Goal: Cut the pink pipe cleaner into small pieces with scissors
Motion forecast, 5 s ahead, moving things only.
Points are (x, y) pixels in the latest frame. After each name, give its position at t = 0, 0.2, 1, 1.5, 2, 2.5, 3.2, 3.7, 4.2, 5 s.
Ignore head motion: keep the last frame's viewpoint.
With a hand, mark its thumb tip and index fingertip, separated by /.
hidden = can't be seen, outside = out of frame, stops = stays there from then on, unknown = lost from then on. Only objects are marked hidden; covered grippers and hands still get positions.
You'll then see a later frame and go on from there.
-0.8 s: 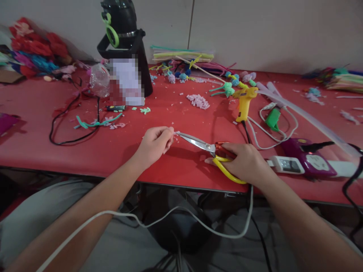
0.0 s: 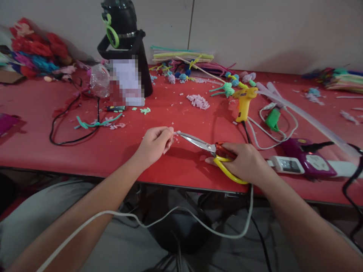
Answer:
left hand: (172, 130)/(168, 144) (172, 129)/(168, 144) (172, 129)/(168, 143) (172, 129)/(169, 143) (173, 129)/(170, 142) (173, 128)/(170, 142) (173, 129)/(171, 142) (171, 125)/(172, 138) (172, 130)/(171, 133) (174, 131)/(173, 133)

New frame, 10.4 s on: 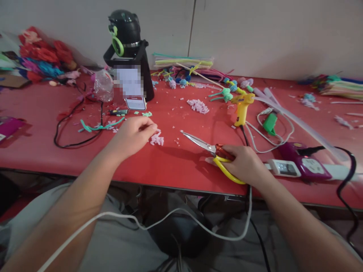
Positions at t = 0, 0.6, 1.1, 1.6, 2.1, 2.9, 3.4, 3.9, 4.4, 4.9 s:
scissors with yellow and red handles: (214, 150) (212, 151) (210, 148) (210, 148) (209, 148) (210, 148) (209, 148) (210, 148) (218, 137) (218, 136)
short pink pipe cleaner piece: (158, 130) (172, 110) (199, 102) hidden hidden hidden hidden hidden hidden hidden
short pink pipe cleaner piece: hidden hidden hidden hidden hidden (199, 99) (200, 101) (192, 96) (195, 151) (200, 156)
left hand: (159, 129)/(155, 137) (170, 111)/(162, 119) (194, 108)/(197, 106) (197, 112)/(199, 109) (194, 111)/(197, 109) (194, 101)/(198, 102) (196, 104)/(199, 105) (190, 98)/(192, 95) (192, 152)/(190, 145) (193, 158)/(193, 152)
right hand: (206, 159)/(229, 162) (204, 157)/(226, 163) (203, 155)/(223, 160) (204, 155)/(223, 161) (205, 155)/(223, 160) (204, 156)/(221, 160) (204, 155)/(222, 160) (205, 155)/(222, 159) (205, 151)/(215, 157) (202, 157)/(214, 155)

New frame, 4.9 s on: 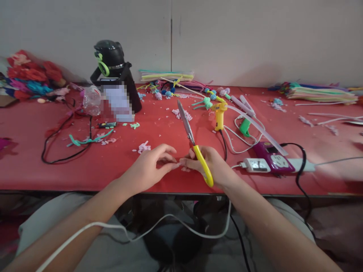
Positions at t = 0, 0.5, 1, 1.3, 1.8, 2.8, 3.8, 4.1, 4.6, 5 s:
scissors with yellow and red handles: (193, 144) (196, 141) (193, 142) (190, 146) (201, 154) stops
short pink pipe cleaner piece: (180, 162) (179, 161) (179, 161) (174, 155) (166, 143) stops
left hand: (175, 164)/(175, 159) (177, 164)/(178, 163) (176, 163)/(180, 165) (172, 153)/(171, 160) (163, 141)/(162, 149) stops
right hand: (180, 163)/(192, 160) (181, 159)/(194, 159) (179, 162)/(192, 159) (181, 157)/(197, 159) (196, 164)/(216, 162) (193, 164)/(216, 163) stops

